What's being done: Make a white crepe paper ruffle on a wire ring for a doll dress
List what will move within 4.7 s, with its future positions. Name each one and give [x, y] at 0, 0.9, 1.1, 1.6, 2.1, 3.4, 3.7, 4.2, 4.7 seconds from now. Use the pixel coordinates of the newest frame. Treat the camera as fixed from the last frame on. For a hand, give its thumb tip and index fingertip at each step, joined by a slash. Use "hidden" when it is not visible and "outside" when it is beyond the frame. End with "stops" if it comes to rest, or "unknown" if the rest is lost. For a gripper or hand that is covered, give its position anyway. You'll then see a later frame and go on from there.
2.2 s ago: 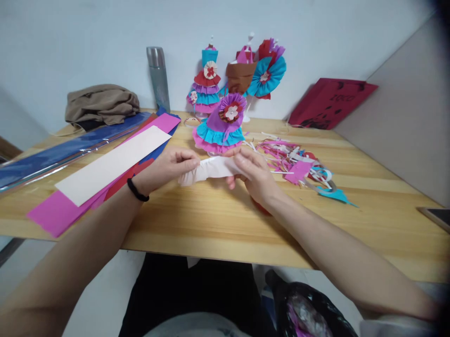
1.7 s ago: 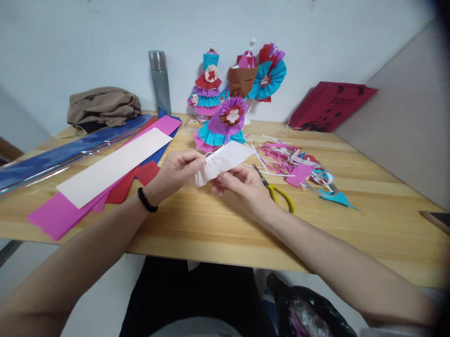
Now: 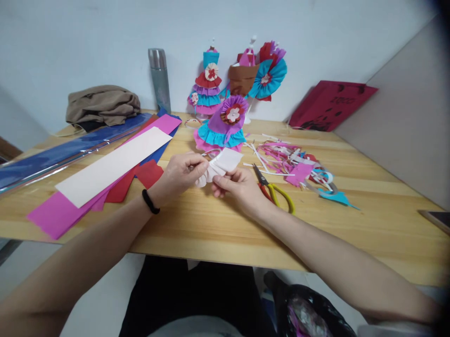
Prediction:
white crepe paper ruffle on wire ring: [219, 166] [217, 168] [216, 169] [218, 183] [213, 193] [218, 175] [218, 173] [212, 180] [213, 183]
left hand: [207, 165]/[200, 177] [208, 164]/[202, 176] [207, 164]/[202, 176] [210, 175]/[206, 184] [214, 182]/[202, 193] [203, 158]/[202, 175] [198, 156]/[201, 160] [200, 162]/[201, 166] [194, 157]/[195, 162]
right hand: [210, 178]/[213, 184] [207, 182]/[213, 185] [213, 181]/[217, 185] [231, 169]/[224, 169] [226, 183]/[213, 186] [236, 170]/[233, 171] [237, 169]/[234, 171] [232, 171]/[227, 175] [229, 174]/[223, 178]

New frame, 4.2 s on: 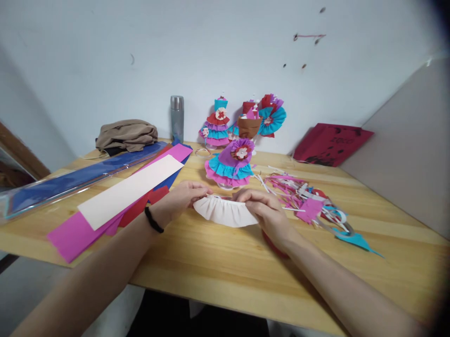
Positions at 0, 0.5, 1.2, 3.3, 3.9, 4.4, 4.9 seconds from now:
white crepe paper ruffle on wire ring: [224, 212] [224, 214] [221, 226] [229, 211] [226, 216] [226, 219] [225, 213]
left hand: [213, 192]/[213, 197] [207, 187]/[207, 192] [222, 213]/[215, 224] [217, 203]/[214, 215] [218, 207]/[216, 218] [224, 209]/[225, 216] [218, 207]/[213, 220]
right hand: [243, 204]/[239, 208] [241, 207]/[235, 210] [233, 214]/[225, 217] [235, 206]/[233, 208] [235, 210]/[229, 207] [234, 210]/[229, 211] [232, 210]/[229, 200]

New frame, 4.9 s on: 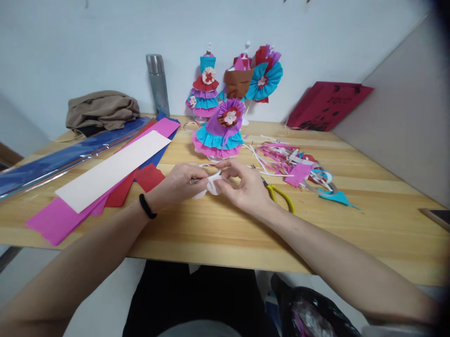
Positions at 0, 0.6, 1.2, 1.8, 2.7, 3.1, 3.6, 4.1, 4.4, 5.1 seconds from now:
white crepe paper ruffle on wire ring: [212, 184] [212, 185] [213, 185] [213, 178] [213, 174] [212, 181] [212, 182] [213, 185] [212, 184] [212, 189]
left hand: [204, 179]/[200, 192] [204, 178]/[198, 190] [205, 179]/[197, 190] [202, 173]/[198, 187] [202, 171]/[199, 185] [204, 177]/[198, 188] [204, 179]/[199, 189] [206, 181]/[198, 191] [207, 180]/[200, 191] [212, 180]/[212, 189]
right hand: [219, 180]/[216, 171] [218, 181]/[219, 186] [219, 181]/[218, 186] [227, 164]/[219, 168] [218, 175]/[223, 167] [220, 175]/[220, 172] [219, 178]/[219, 182] [220, 179]/[221, 186] [220, 180]/[217, 175] [220, 180]/[216, 182]

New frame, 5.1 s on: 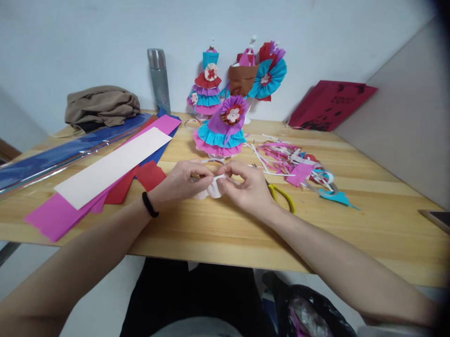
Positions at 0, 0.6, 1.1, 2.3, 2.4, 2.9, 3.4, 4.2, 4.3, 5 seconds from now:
white crepe paper ruffle on wire ring: [214, 187] [212, 178] [214, 180] [210, 177] [212, 169] [227, 146] [235, 129] [214, 172] [215, 172] [214, 178]
left hand: [213, 178]/[213, 187] [205, 170]/[200, 183] [208, 170]/[204, 183] [210, 168]/[209, 178] [212, 160]/[209, 172] [227, 134]/[219, 147] [241, 115]/[226, 133] [213, 166]/[210, 175] [215, 166]/[210, 175] [212, 171]/[210, 179]
right hand: [221, 179]/[218, 181] [220, 178]/[215, 168] [220, 177]/[222, 179] [221, 168]/[221, 165] [222, 161]/[223, 160] [237, 144]/[243, 146] [244, 125]/[249, 132] [220, 167]/[221, 171] [222, 166]/[223, 170] [218, 173]/[223, 174]

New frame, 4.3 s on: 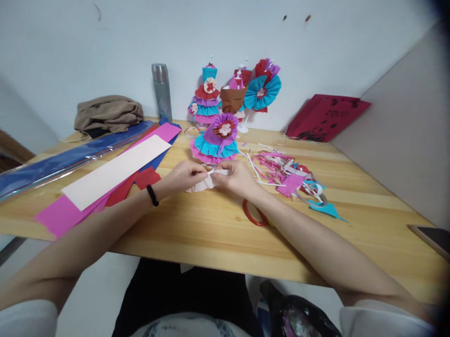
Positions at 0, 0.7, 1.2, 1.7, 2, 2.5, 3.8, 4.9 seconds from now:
right hand: [214, 175]/[215, 178] [209, 182]/[214, 183] [211, 178]/[214, 179] [212, 180]/[215, 181] [210, 179]/[214, 181] [210, 178]/[209, 179] [209, 179]/[209, 181] [207, 180]/[207, 184]

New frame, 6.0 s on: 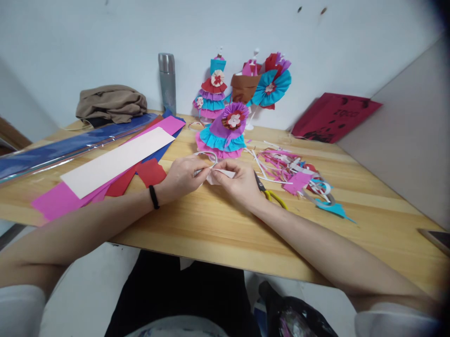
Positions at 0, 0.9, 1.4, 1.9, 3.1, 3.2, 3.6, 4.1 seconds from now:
right hand: [213, 172]/[213, 175] [216, 170]/[216, 173] [217, 170]/[215, 174] [218, 169]/[218, 174] [214, 167]/[221, 169] [215, 166]/[222, 170] [220, 166]/[221, 170] [218, 169]/[218, 172]

